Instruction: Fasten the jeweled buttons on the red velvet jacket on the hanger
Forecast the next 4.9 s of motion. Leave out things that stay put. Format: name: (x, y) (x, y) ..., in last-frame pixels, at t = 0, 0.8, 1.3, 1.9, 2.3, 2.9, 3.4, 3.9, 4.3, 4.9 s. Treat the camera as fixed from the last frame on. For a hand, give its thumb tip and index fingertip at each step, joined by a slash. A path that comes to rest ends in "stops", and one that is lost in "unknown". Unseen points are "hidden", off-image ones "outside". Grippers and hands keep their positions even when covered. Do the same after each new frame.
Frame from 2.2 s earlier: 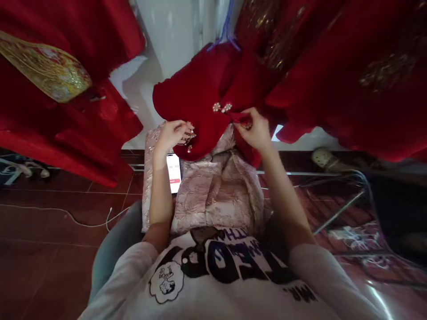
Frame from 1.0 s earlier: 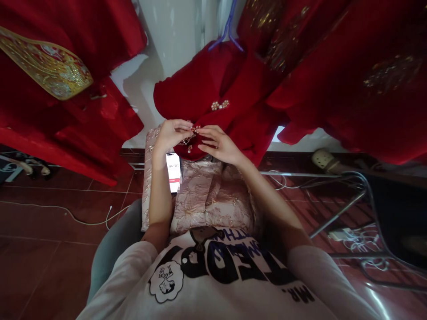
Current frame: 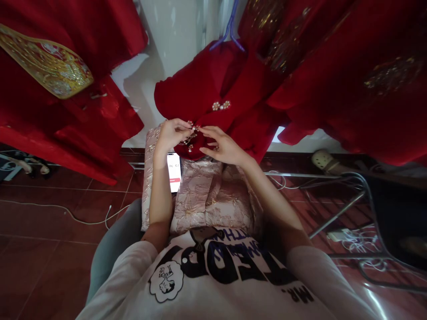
left hand: (191, 132)/(191, 128) (188, 156)/(194, 154) (188, 153)/(194, 151) (192, 151)/(195, 152) (193, 152)/(196, 150) (190, 151)/(194, 151) (194, 158)/(193, 151) (195, 155)/(195, 149) stops
right hand: (199, 150)/(195, 132) (218, 150)/(217, 148) (195, 153)/(198, 154) (198, 149)/(200, 147) (200, 152)/(202, 148) (208, 147)/(208, 149) (205, 153)/(208, 153) (210, 153)/(206, 153) (209, 153)/(205, 151) (201, 152)/(202, 152)

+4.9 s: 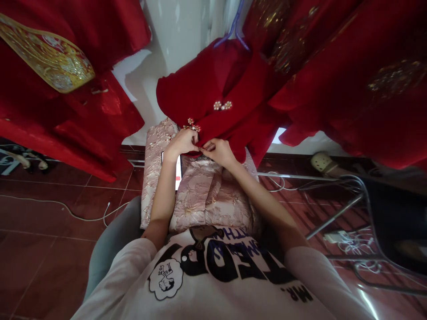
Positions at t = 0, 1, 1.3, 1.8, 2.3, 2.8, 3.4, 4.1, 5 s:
red velvet jacket with jeweled buttons: (217, 102) (216, 102) (216, 103) (216, 103) (218, 103) (220, 104) (221, 104) (220, 104) (224, 89)
left hand: (196, 151)/(194, 147) (195, 125)/(193, 128) (194, 126)/(189, 128) (196, 123)/(189, 128) (215, 112)/(216, 107) (229, 111)/(225, 107) (221, 111)/(223, 103) (211, 116)/(206, 114) (195, 100)/(193, 77)
right hand: (202, 151)/(202, 151) (204, 158)/(206, 157) (205, 159)/(207, 158) (205, 160)/(208, 158) (220, 165)/(223, 163) (232, 152)/(232, 150) (238, 115)/(238, 116) (223, 96)/(224, 84) (254, 86)/(266, 82)

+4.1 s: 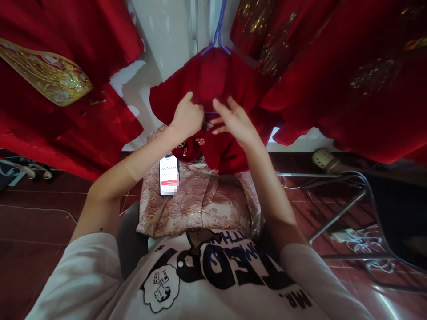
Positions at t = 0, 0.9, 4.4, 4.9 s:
red velvet jacket with jeweled buttons: (210, 108) (214, 94) (213, 124) (213, 124)
pink brocade dress: (203, 197) (203, 197) (203, 181) (203, 180)
purple wire hanger: (216, 44) (216, 44) (213, 54) (213, 54)
left hand: (203, 120)/(197, 119) (186, 106)/(183, 85) (197, 133)/(201, 136) (196, 132)/(199, 135)
right hand: (211, 102)/(214, 89) (243, 89)/(255, 84) (289, 102)/(290, 109) (292, 108)/(293, 110)

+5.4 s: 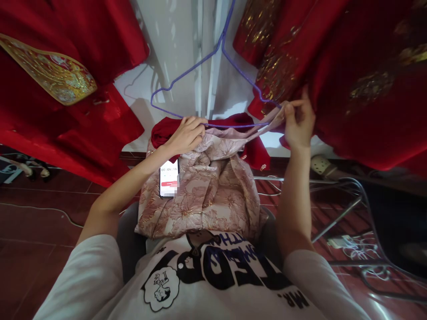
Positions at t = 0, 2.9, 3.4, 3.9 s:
red velvet jacket with jeweled buttons: (217, 127) (177, 125) (194, 112) (208, 106)
pink brocade dress: (205, 182) (203, 182) (204, 182) (202, 195)
left hand: (199, 135)/(201, 138) (152, 82)/(147, 86) (197, 70)/(180, 80) (193, 94)/(175, 101)
right hand: (289, 105)/(285, 110) (262, 92)/(264, 104) (258, 89)/(266, 107) unknown

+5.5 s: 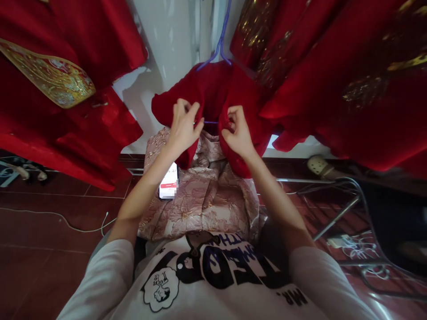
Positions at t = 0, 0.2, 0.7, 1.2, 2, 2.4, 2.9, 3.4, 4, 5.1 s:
left hand: (206, 122)/(201, 115) (211, 123)/(210, 116) (206, 124)/(206, 123) (209, 128)/(211, 122) (212, 126)/(213, 125) (214, 128)/(213, 127) (214, 127)/(213, 128) (209, 115)/(216, 120) (208, 125)/(215, 126) (184, 132)/(187, 136)
right hand: (217, 128)/(217, 110) (213, 131)/(214, 113) (211, 140)/(211, 113) (215, 132)/(213, 117) (220, 132)/(213, 122) (221, 134)/(213, 122) (221, 134)/(214, 122) (208, 147)/(212, 115) (235, 140)/(236, 128) (191, 143)/(195, 133)

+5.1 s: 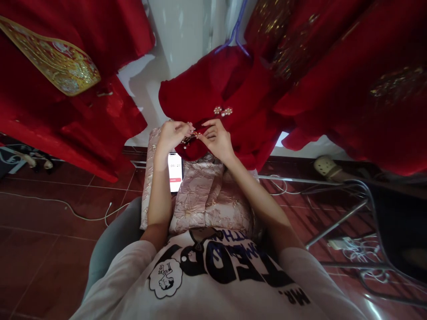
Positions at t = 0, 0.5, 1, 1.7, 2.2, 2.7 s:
left hand: (190, 125)/(194, 129) (189, 133)/(192, 129) (183, 139)/(187, 138) (188, 152)/(193, 151) stops
right hand: (197, 137)/(201, 126) (196, 132)/(198, 122) (208, 136)/(206, 133) (215, 158)/(218, 154) (201, 153)/(194, 154) (200, 155)/(192, 152)

